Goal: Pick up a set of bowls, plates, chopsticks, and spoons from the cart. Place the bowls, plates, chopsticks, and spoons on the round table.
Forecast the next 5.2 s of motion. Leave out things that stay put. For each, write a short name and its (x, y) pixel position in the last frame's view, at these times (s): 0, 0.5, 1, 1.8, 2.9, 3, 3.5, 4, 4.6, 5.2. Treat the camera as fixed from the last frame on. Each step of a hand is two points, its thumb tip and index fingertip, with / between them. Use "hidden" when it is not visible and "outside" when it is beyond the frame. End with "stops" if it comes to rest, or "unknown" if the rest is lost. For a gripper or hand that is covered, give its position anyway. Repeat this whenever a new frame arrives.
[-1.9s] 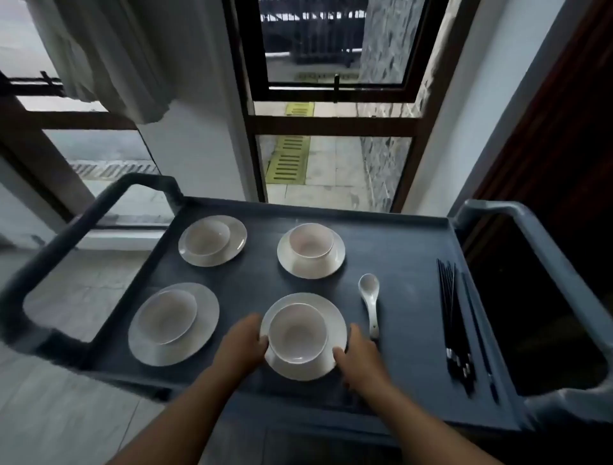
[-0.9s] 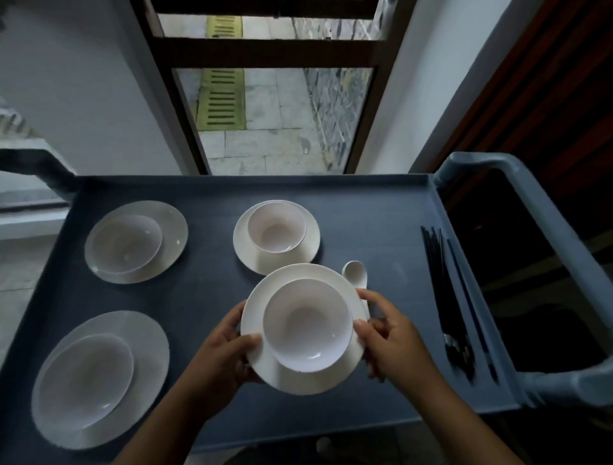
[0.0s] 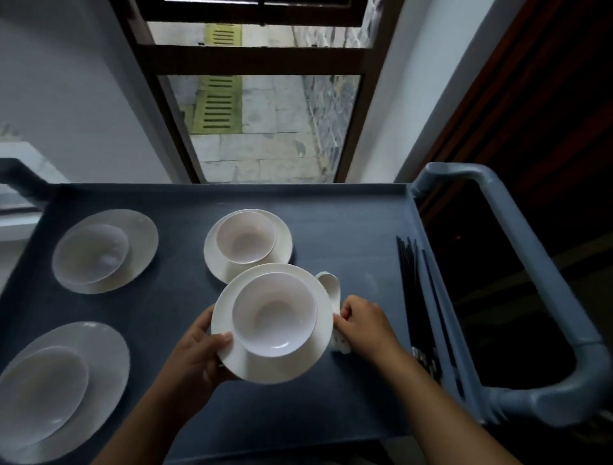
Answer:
white bowl on plate: (273, 322) (317, 318) (321, 323) (306, 315) hidden hidden hidden hidden hidden hidden
white soup spoon: (333, 303) (420, 310) (430, 313) (399, 283) outside outside hidden hidden hidden hidden
pair of black chopsticks: hidden hidden (412, 309) (388, 283) outside outside hidden hidden hidden hidden
left hand: (232, 341)/(237, 303) (278, 330)/(289, 293) (282, 334)/(293, 298) (267, 336)/(269, 298) unknown
right hand: (330, 314)/(347, 321) (412, 322)/(417, 318) (407, 315)/(433, 318) (389, 291)/(385, 295) outside unknown

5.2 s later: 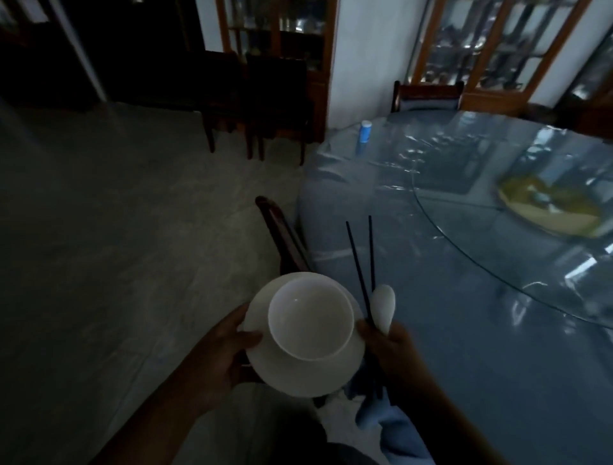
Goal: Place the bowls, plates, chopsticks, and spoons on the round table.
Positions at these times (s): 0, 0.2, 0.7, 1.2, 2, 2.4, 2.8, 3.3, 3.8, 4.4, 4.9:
white bowl on plate: (306, 331) (320, 284) (363, 243) (378, 241) stops
white soup spoon: (383, 317) (385, 273) (409, 243) (405, 242) (428, 226) (422, 230) (414, 233) (432, 228) (429, 232) (430, 223) (388, 224)
pair of black chopsticks: (371, 312) (377, 273) (409, 256) (409, 259) (431, 246) (425, 244) (412, 246) (388, 259) (388, 260) (393, 251) (393, 251)
left hand: (263, 334)/(267, 302) (281, 281)/(289, 262) (342, 235)/(350, 223) (363, 228)/(376, 223) (381, 245)/(390, 247) (384, 256)/(389, 258) (379, 257)/(382, 257) (356, 265)/(358, 268) (364, 268)/(356, 265) (354, 247)/(344, 246) (372, 227)/(383, 227)
right hand: (357, 322)/(363, 341) (363, 286)/(371, 299) (396, 263)/(394, 270) (397, 263)/(393, 266) (417, 248)/(415, 244) (412, 247)/(408, 247) (402, 250)/(394, 250) (422, 252)/(422, 253) (419, 255)/(417, 256) (430, 244)/(424, 257) (395, 248)/(401, 249)

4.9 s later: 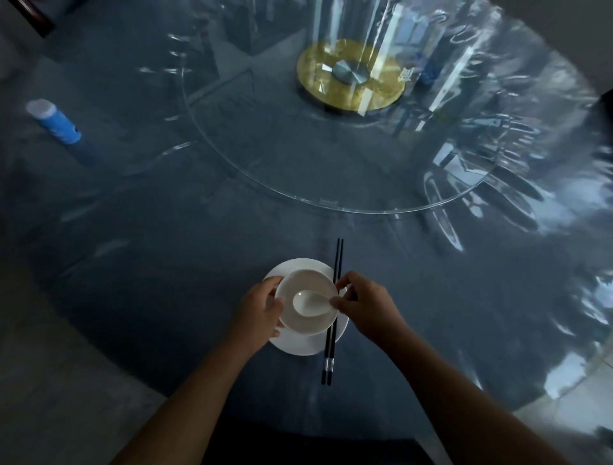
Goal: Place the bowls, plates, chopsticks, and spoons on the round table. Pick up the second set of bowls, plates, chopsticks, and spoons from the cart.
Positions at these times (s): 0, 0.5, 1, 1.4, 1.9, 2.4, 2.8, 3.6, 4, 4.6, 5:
white soup spoon: (319, 304) (313, 302) (345, 326) hidden hidden hidden hidden hidden hidden hidden hidden
left hand: (277, 299)/(286, 280) (283, 291)/(287, 278) (417, 353)/(415, 352) outside outside outside outside outside outside outside outside
right hand: (333, 300)/(339, 293) (321, 296)/(339, 297) (498, 348)/(504, 372) outside outside outside outside outside outside outside unknown

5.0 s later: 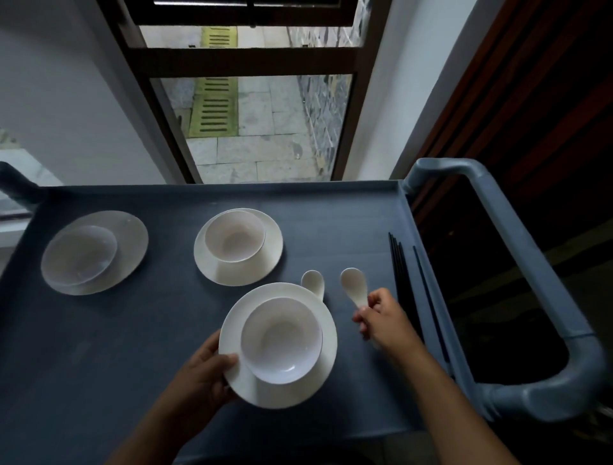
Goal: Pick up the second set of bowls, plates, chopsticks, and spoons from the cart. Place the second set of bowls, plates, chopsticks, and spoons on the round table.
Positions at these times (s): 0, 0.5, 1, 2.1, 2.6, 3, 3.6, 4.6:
white bowl on plate: (279, 344) (302, 339) (293, 340) outside hidden hidden hidden hidden
white soup spoon: (359, 297) (418, 308) (422, 295) outside hidden hidden hidden hidden
pair of black chopsticks: hidden (411, 311) (417, 308) outside hidden hidden hidden hidden
left hand: (238, 365)/(246, 329) (262, 353)/(270, 319) (253, 358)/(260, 322) unknown
right hand: (361, 310)/(365, 308) (404, 314)/(423, 320) (409, 306)/(419, 316) outside unknown

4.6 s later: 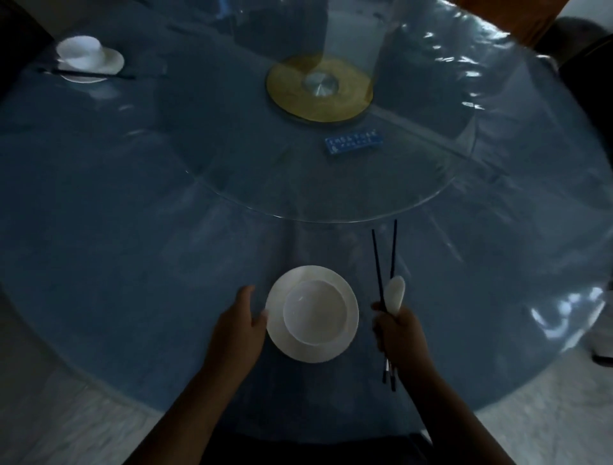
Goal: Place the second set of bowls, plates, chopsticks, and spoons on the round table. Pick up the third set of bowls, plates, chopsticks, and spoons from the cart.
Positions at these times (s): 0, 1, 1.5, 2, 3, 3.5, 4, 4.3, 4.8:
white soup spoon: (394, 302) (391, 322) (375, 270) (343, 264) (338, 300) (319, 309) (328, 315) hidden hidden
pair of black chopsticks: (387, 305) (373, 314) (362, 326) (343, 317) (341, 320) (341, 320) (341, 320) (341, 320) hidden
left hand: (265, 308)/(253, 286) (386, 396)/(396, 383) (367, 389)/(366, 396) (345, 367)/(339, 377) (290, 311)/(282, 291) (295, 317)/(292, 290) (274, 322)/(273, 310) (183, 343)/(186, 337) outside
right hand: (380, 318)/(373, 315) (370, 335)/(358, 330) (362, 282)/(370, 293) (340, 276)/(346, 275) (347, 299)/(349, 296) (318, 310)/(337, 290) (339, 283)/(363, 270) (255, 298)/(278, 281) outside

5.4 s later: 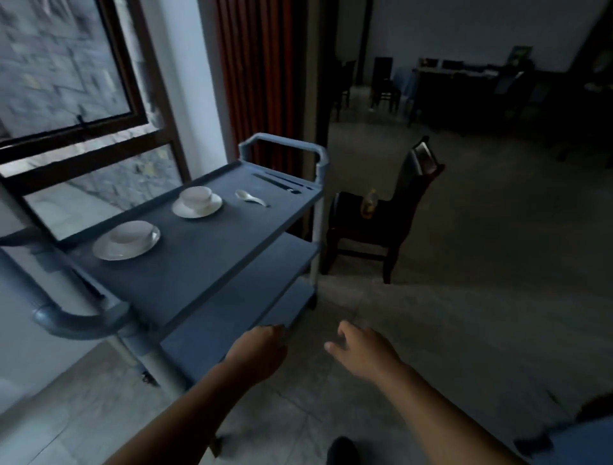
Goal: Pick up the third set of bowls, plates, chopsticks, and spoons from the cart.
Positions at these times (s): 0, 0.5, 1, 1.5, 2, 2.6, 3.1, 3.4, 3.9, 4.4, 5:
white bowl on plate: (127, 240) (127, 240) (127, 240) (127, 240) (131, 241) (184, 203) (225, 195) (236, 191) (246, 182) stops
white soup spoon: (250, 197) (250, 197) (250, 197) (250, 197) (250, 197) (250, 197) (250, 197) (255, 196) (284, 177) (284, 182) (285, 182)
left hand: (285, 343)/(283, 336) (241, 268)/(235, 265) (160, 271)/(154, 271) (109, 253)/(96, 254) (107, 254)/(101, 255) (166, 218)/(157, 209) (216, 208)/(205, 202) (227, 199)/(216, 198) (235, 190)/(227, 188) (236, 191)/(227, 187) (240, 189)/(231, 185)
right hand: (324, 342)/(338, 333) (264, 251)/(271, 249) (203, 243)/(210, 241) (152, 231)/(162, 229) (151, 230)/(156, 227) (204, 195)/(206, 196) (251, 197)/(260, 195) (253, 197)/(262, 194) (280, 184)/(287, 182) stops

